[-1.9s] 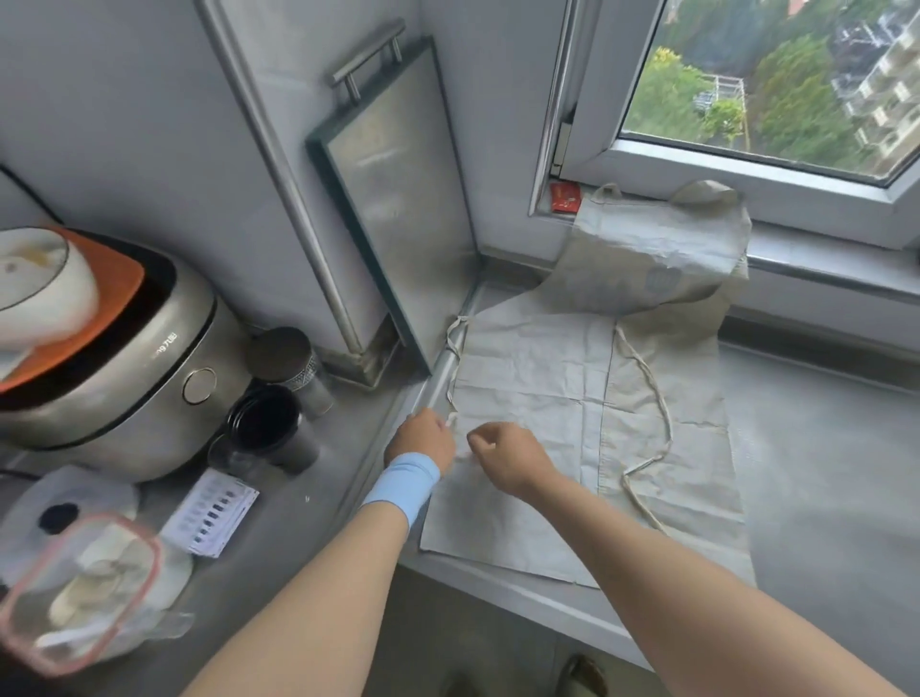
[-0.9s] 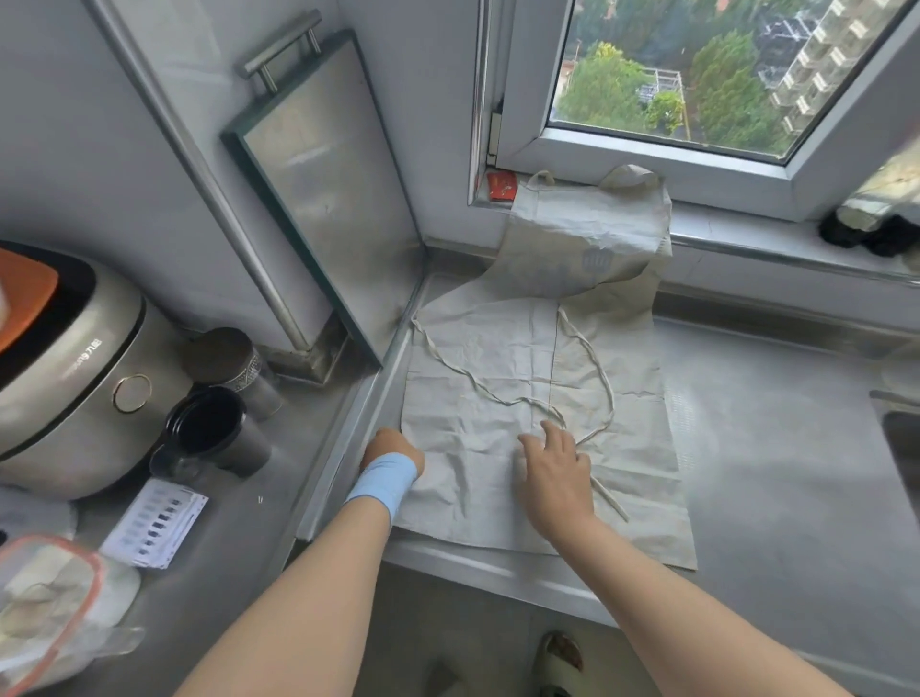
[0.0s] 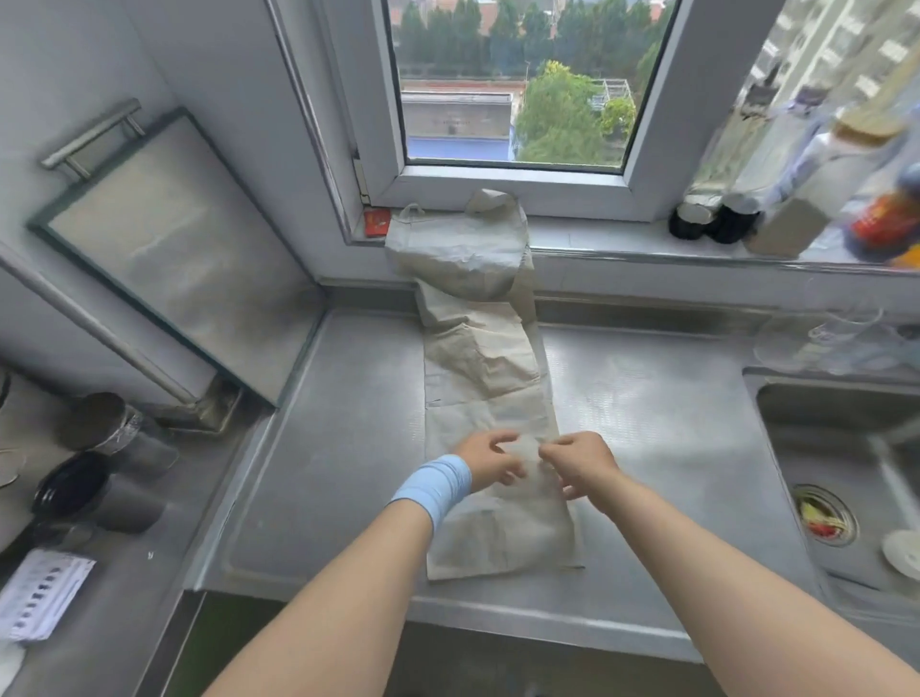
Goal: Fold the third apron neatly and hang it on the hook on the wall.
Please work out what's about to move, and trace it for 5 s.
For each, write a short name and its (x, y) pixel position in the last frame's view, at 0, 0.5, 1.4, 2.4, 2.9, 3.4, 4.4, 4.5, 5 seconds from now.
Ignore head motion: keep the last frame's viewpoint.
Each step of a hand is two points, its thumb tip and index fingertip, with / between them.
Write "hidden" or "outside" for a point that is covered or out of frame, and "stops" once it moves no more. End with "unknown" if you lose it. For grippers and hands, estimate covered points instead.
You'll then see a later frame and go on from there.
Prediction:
beige cloth apron: (486, 388) (492, 400) (493, 397) (487, 394) (488, 407) (498, 445) (497, 483) (493, 486) (496, 505)
left hand: (519, 465)/(520, 437) (479, 513)/(482, 477) (424, 364)/(418, 357) (445, 374)/(444, 366) (465, 399)/(458, 365) (468, 461)/(454, 421) (467, 671)/(476, 663) (469, 668)/(478, 660) (471, 625)/(473, 612)
right hand: (544, 459)/(542, 467) (547, 497)/(534, 480) (449, 325)/(459, 330) (440, 303)/(448, 317) (477, 398)/(482, 380) (532, 476)/(531, 441) outside/(489, 631) outside/(508, 615) (544, 582)/(552, 602)

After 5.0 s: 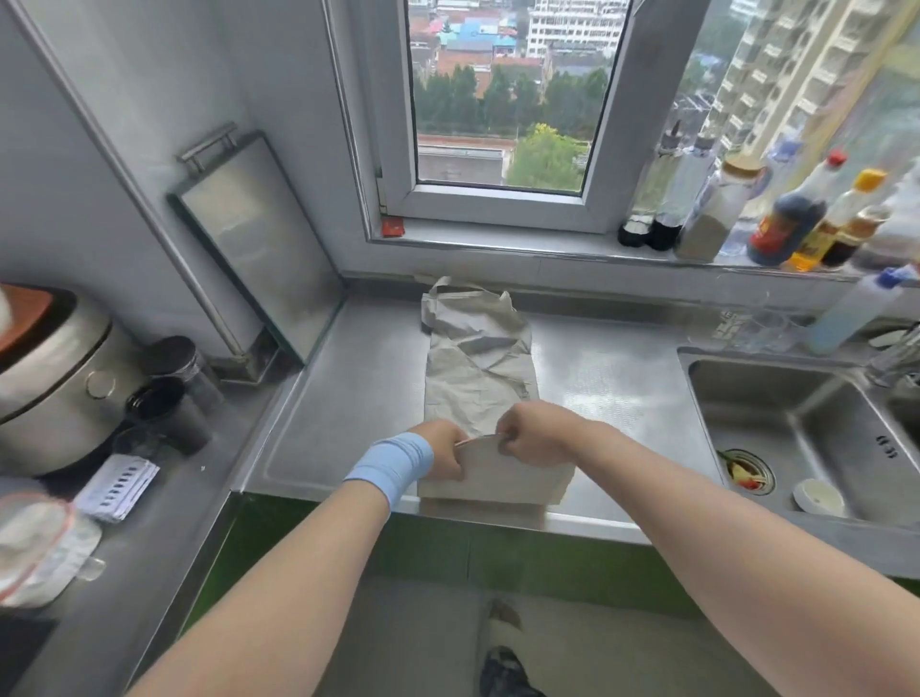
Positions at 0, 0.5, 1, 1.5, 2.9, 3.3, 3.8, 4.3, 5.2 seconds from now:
beige cloth apron: (482, 391) (484, 372) (478, 374) (478, 372) (478, 379) (475, 377) (492, 376) (486, 368) (493, 377)
left hand: (463, 474)/(464, 468) (454, 367)/(461, 344) (461, 425)/(459, 392) (454, 458)/(464, 447) (438, 334)/(433, 344) (433, 320)/(427, 313) (530, 310)/(518, 327) (507, 302)/(510, 316) (472, 394)/(473, 381)
right hand: (514, 442)/(519, 451) (521, 360)/(514, 366) (501, 428)/(492, 405) (498, 452)/(503, 455) (457, 310)/(445, 308) (484, 292)/(475, 292) (526, 325)/(530, 336) (525, 342)/(531, 347) (538, 390)/(522, 362)

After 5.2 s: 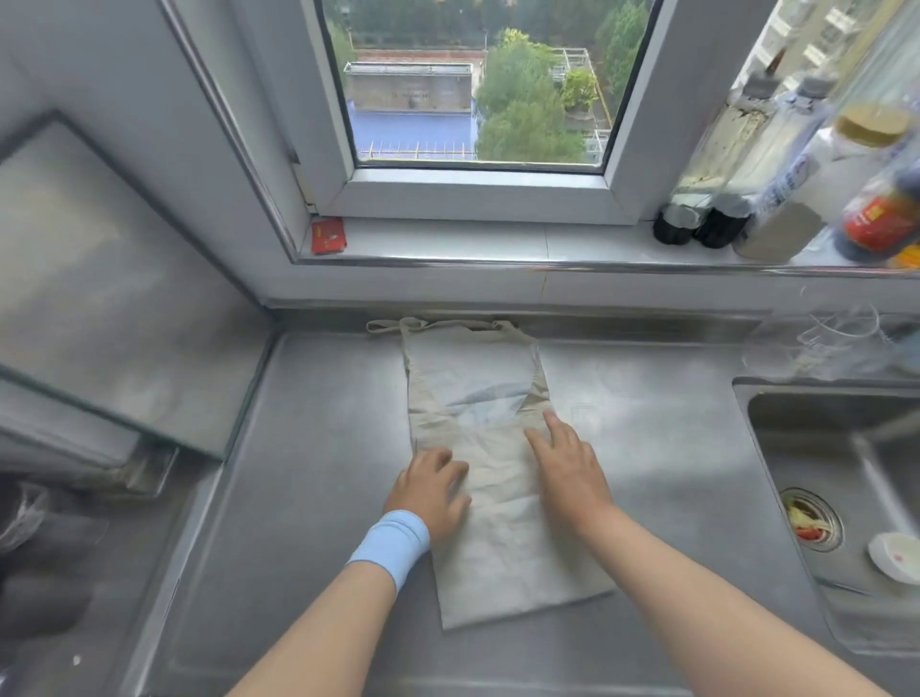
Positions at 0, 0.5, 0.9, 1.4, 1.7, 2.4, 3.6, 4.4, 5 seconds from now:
beige cloth apron: (492, 460) (491, 476) (494, 559) (486, 517) (481, 483) (476, 465) (474, 498) (491, 468) (474, 470)
left hand: (464, 495)/(464, 467) (510, 645)/(496, 583) (466, 636)/(453, 618) (424, 472)/(428, 476) (424, 427)/(425, 428) (478, 459)/(465, 414) (415, 514)/(407, 522) (486, 465)/(487, 430) (428, 470)/(427, 437)
right hand: (557, 477)/(530, 433) (553, 588)/(552, 580) (569, 670)/(586, 644) (548, 467)/(545, 474) (532, 422)/(528, 423) (495, 432)/(491, 404) (522, 510)/(547, 502) (542, 449)/(550, 441) (512, 477)/(498, 439)

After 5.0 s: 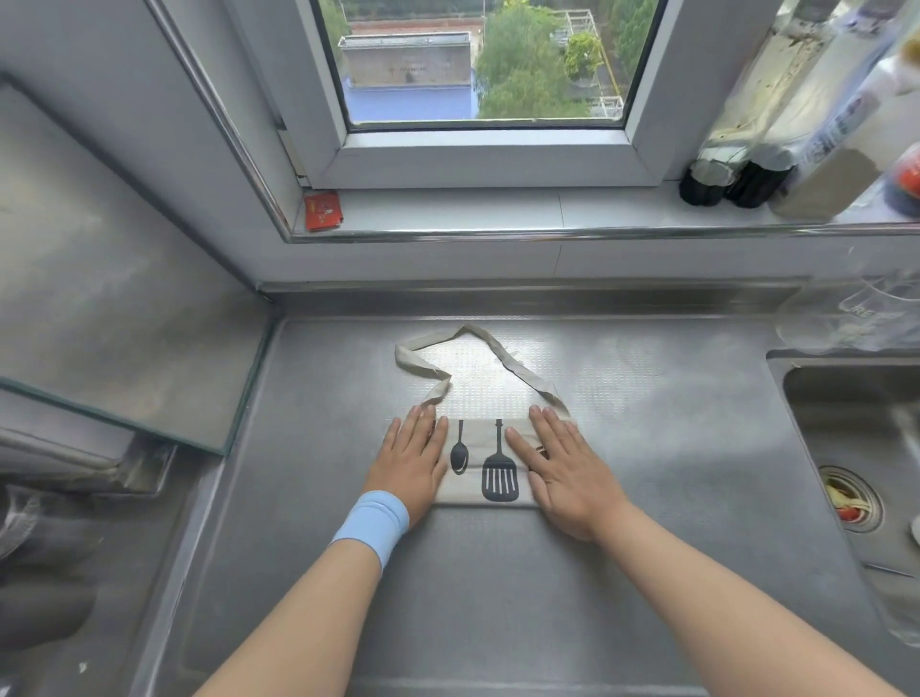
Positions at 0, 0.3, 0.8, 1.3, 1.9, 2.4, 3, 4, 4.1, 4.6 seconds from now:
beige cloth apron: (489, 460) (489, 464) (496, 443) (498, 435) (487, 441) (492, 442) (488, 422) (486, 406) (484, 403) (421, 431)
left hand: (439, 461)/(437, 425) (440, 483)/(461, 461) (452, 445)/(444, 442) (471, 445)/(488, 420) (441, 444)/(444, 412) (471, 459)/(467, 433) (459, 411)/(479, 405) (465, 416)/(476, 413) (460, 421)/(470, 422) (423, 466)/(437, 471)
right hand: (529, 466)/(513, 425) (527, 489)/(506, 457) (532, 432)/(541, 434) (533, 420)/(526, 419) (531, 437)/(508, 403) (526, 477)/(537, 457) (519, 407)/(502, 399) (500, 417)/(499, 388) (498, 414)/(500, 383) (479, 380)/(447, 353)

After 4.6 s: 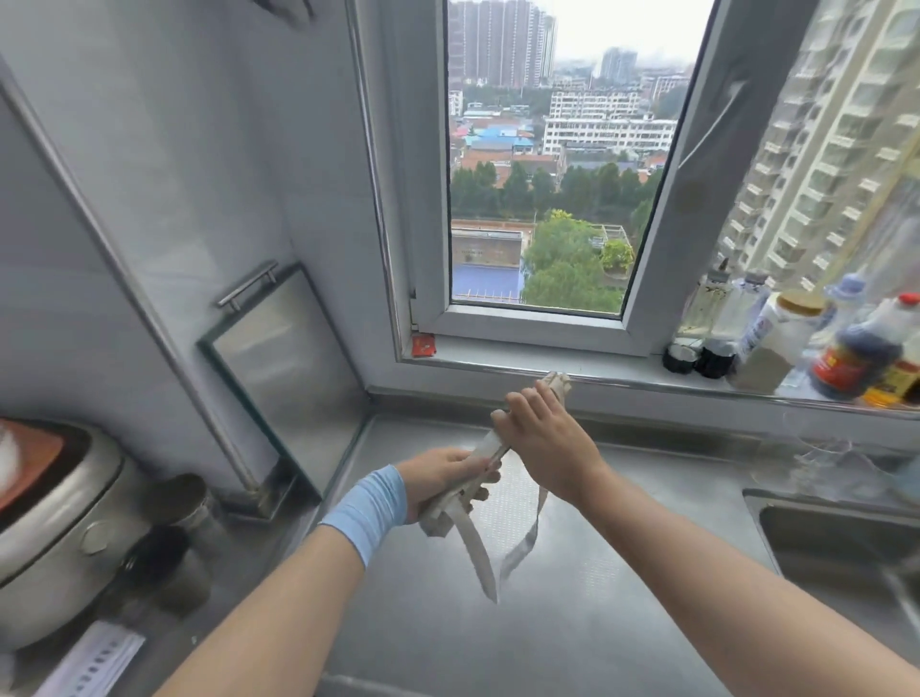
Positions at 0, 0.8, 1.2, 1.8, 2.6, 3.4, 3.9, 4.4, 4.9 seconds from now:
beige cloth apron: (492, 451) (463, 430) (438, 399) (403, 342) (453, 420) (425, 404) (452, 431) (467, 477) (472, 518)
left hand: (494, 462)/(498, 475) (508, 442)/(505, 429) (492, 408)/(473, 368) (433, 326)/(413, 336) (442, 468)/(458, 444) (433, 397)/(436, 396) (440, 447)/(449, 411) (459, 494)/(464, 460) (452, 530)/(457, 512)
right hand: (525, 429)/(508, 417) (458, 394)/(456, 401) (444, 374)/(424, 362) (440, 380)/(443, 365) (472, 288)/(472, 303) (441, 360)/(433, 373) (460, 393)/(448, 398) (475, 449)/(465, 459) (489, 506)/(476, 510)

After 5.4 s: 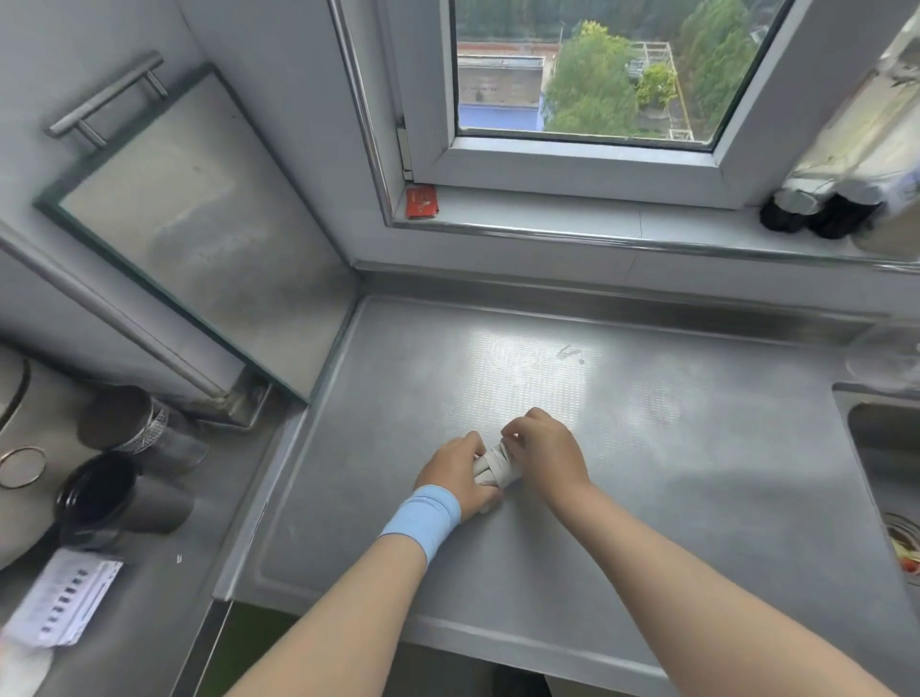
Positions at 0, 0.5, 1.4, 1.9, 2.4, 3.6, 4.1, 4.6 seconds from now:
beige cloth apron: (496, 467) (497, 493) (494, 488) (499, 492) (489, 497) (452, 193) outside hidden
left hand: (494, 492)/(480, 461) (495, 469)/(508, 464) (504, 467)/(493, 444) (496, 481)/(501, 469) (485, 473)/(488, 474) (478, 166)/(462, 197) outside unknown
right hand: (509, 438)/(505, 438) (513, 450)/(509, 449) (510, 454)/(502, 451) (505, 479)/(510, 444) (488, 478)/(496, 487) (430, 113)/(454, 143) outside unknown

